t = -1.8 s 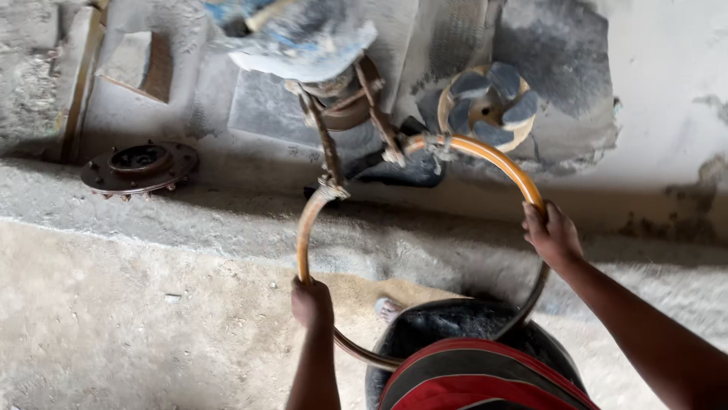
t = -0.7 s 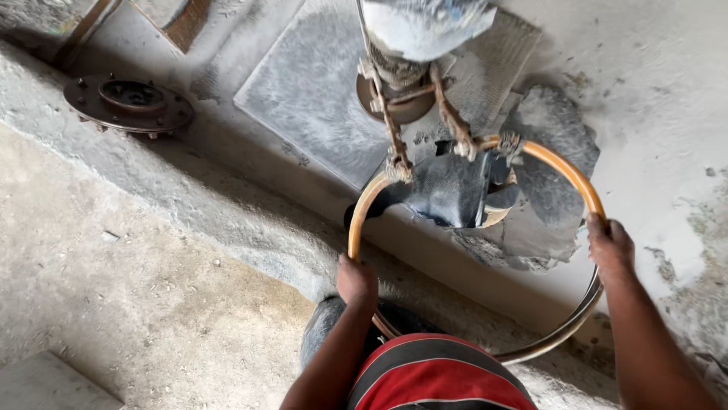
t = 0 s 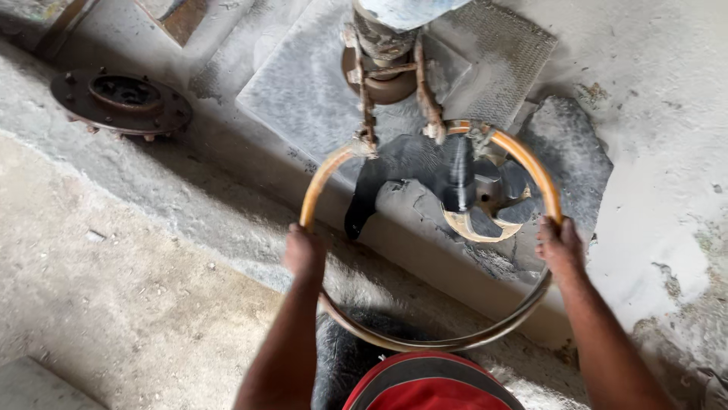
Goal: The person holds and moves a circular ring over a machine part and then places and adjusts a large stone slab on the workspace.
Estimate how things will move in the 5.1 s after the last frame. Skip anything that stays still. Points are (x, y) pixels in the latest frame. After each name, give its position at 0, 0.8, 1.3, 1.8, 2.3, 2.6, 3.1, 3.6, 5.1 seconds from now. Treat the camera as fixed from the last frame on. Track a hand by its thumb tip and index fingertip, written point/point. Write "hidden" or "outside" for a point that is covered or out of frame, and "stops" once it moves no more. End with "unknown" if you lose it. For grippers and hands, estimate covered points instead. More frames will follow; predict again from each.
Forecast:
polishing machine with orange ring handle: (435, 132) (346, 83) (308, 52) (325, 26) (372, 26) (415, 32) (465, 76) (487, 104) (453, 137)
rusty metal disc with black hub: (382, 68) (334, 33) hidden hidden hidden outside (396, 33) (411, 59) (390, 82)
left hand: (310, 230)/(306, 232) (200, 163)/(185, 165) (159, 125)/(146, 123) (167, 89)/(142, 93) (226, 117)/(208, 119) (276, 137)/(257, 141) (345, 186)/(335, 190) (375, 211)/(367, 217) (350, 241)/(346, 244)
right hand: (542, 219)/(546, 224) (422, 145)/(427, 139) (381, 117)/(388, 111) (400, 101)/(408, 94) (459, 102)/(462, 97) (519, 119)/(519, 111) (581, 174)/(580, 168) (620, 223)/(601, 222) (583, 248)/(566, 255)

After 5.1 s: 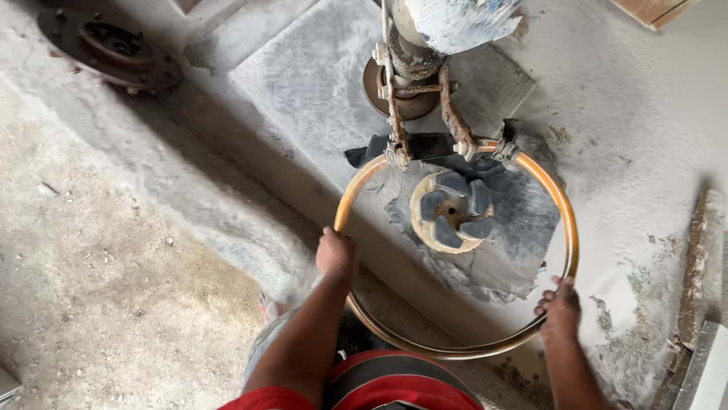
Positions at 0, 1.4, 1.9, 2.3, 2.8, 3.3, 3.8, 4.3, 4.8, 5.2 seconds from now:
polishing machine with orange ring handle: (464, 148) (380, 141) (383, 146) (423, 148) (436, 142) (438, 129) (447, 116) (436, 115) (423, 104) (422, 94)
tan grinding wheel with grey abrasive segments: (452, 212) (452, 212) (452, 212) (452, 212) (452, 212) (452, 212) (502, 230) (517, 161) (464, 142) (469, 126)
rusty metal disc with black hub: (403, 83) (352, 76) stops
left hand: (341, 235)/(336, 237) (209, 161)/(171, 137) (412, 42)/outside (389, 31)/outside (431, 193)/(429, 194) (428, 185)/(423, 180) (429, 183)/(424, 176) (422, 179)/(415, 176) (424, 181)/(415, 179) (433, 189)/(424, 183)
right hand: (570, 278)/(551, 283) (412, 233)/(410, 239) (393, 244)/(387, 243) (413, 258)/(404, 263) (470, 262)/(469, 268) (526, 245)/(519, 259) (540, 261)/(520, 263) (489, 172)/(517, 172) (447, 133)/(468, 129) (475, 119)/(478, 134)

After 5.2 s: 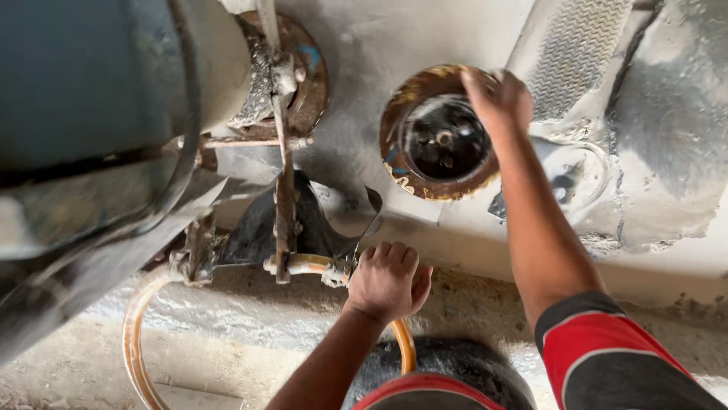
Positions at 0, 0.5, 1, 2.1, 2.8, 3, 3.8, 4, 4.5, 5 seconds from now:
polishing machine with orange ring handle: (281, 265) (267, 303) (248, 286) hidden outside outside outside outside outside outside
tan grinding wheel with grey abrasive segments: (442, 134) (293, 220) stops
left hand: (425, 274)/(408, 270) (416, 263)/(404, 258) outside outside (216, 200)/(207, 186) (243, 221)/(235, 211) (349, 401)/(338, 401) outside outside outside
right hand: (464, 78)/(484, 86) (401, 211)/(402, 201) outside/(396, 381) outside outside outside outside outside (240, 213)/(181, 175) (372, 206)/(355, 166)

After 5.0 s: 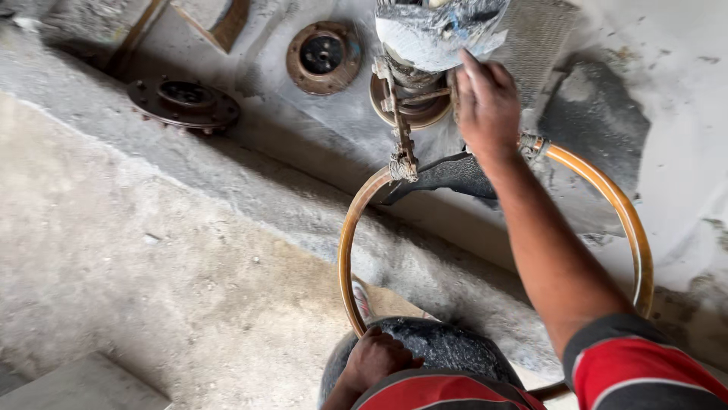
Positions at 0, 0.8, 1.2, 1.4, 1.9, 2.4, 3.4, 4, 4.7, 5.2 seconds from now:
polishing machine with orange ring handle: (472, 148) (511, 116) (544, 99) (565, 83) (573, 51) (475, 34) (456, 49) (445, 89) (450, 97) (435, 104)
tan grinding wheel with grey abrasive segments: (411, 93) (425, 69) (446, 49) (453, 32) hidden hidden outside (386, 31) (396, 49) (393, 51)
rusty metal disc with black hub: (323, 57) (323, 57) (323, 57) (323, 57) (347, 48) (373, 135) outside stops
left hand: (419, 361)/(398, 365) (442, 350)/(436, 345) (425, 300)/(424, 280) (373, 183)/(360, 161) (354, 98)/(350, 67) (394, 195)/(392, 172) (279, 271)/(312, 253) (294, 265)/(284, 265) (319, 278)/(311, 277) (273, 278)/(265, 278)
right hand: (462, 76)/(464, 54) (692, 292)/(682, 268) (723, 274)/(707, 271) (725, 264)/(706, 258) (671, 235)/(656, 229) (573, 234)/(557, 241) (496, 258)/(483, 266) (521, 276)/(503, 279) (558, 159)/(552, 146) (507, 177)/(509, 177)

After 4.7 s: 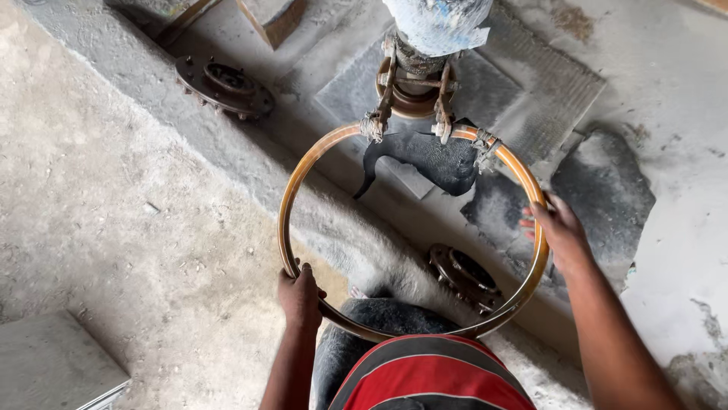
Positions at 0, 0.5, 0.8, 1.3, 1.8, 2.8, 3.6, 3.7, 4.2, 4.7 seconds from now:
polishing machine with orange ring handle: (442, 130) (420, 134) (404, 143) (394, 148) (389, 145) (383, 135) (411, 122) (419, 120) (445, 93) (449, 81)
tan grinding wheel with grey abrasive segments: (414, 88) (413, 88) (412, 90) (423, 97) (426, 101) (404, 83) (418, 61) (424, 61) (445, 36) (445, 23)
left hand: (307, 266)/(300, 265) (267, 258)/(261, 258) (235, 248)/(229, 249) (208, 231)/(191, 235) (194, 214)/(167, 181) (191, 209)/(173, 214) (223, 184)/(205, 185) (228, 177)/(211, 179) (256, 162)/(242, 163) (265, 148)/(248, 155)
right hand: (536, 205)/(535, 195) (491, 214)/(493, 215) (463, 225)/(465, 230) (441, 236)/(443, 233) (432, 233)/(437, 225) (433, 226)/(435, 230) (472, 211)/(473, 208) (480, 211)/(482, 205) (513, 218)/(513, 214) (517, 213)/(516, 211)

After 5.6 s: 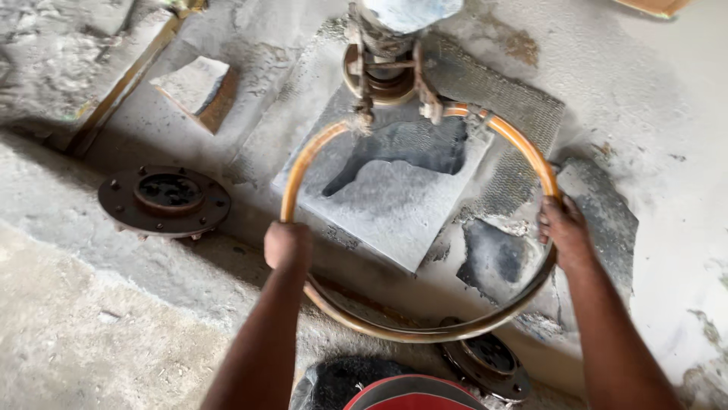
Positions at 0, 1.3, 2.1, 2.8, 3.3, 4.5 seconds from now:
polishing machine with orange ring handle: (431, 109) (435, 145) (388, 185) (361, 203) (360, 209) (354, 219)
tan grinding wheel with grey abrasive segments: (382, 71) (391, 106) (381, 134) (384, 154) (385, 157) (379, 162)
left hand: (297, 226)/(290, 230) (310, 255)/(304, 262) (235, 257)/(224, 267) (193, 250)/(175, 265) (181, 248)/(167, 263) (189, 277)/(174, 287)
right hand: (547, 200)/(546, 203) (548, 229)/(545, 228) (472, 288)/(468, 290) (430, 284)/(446, 262) (430, 287)/(440, 266) (431, 291)/(440, 268)

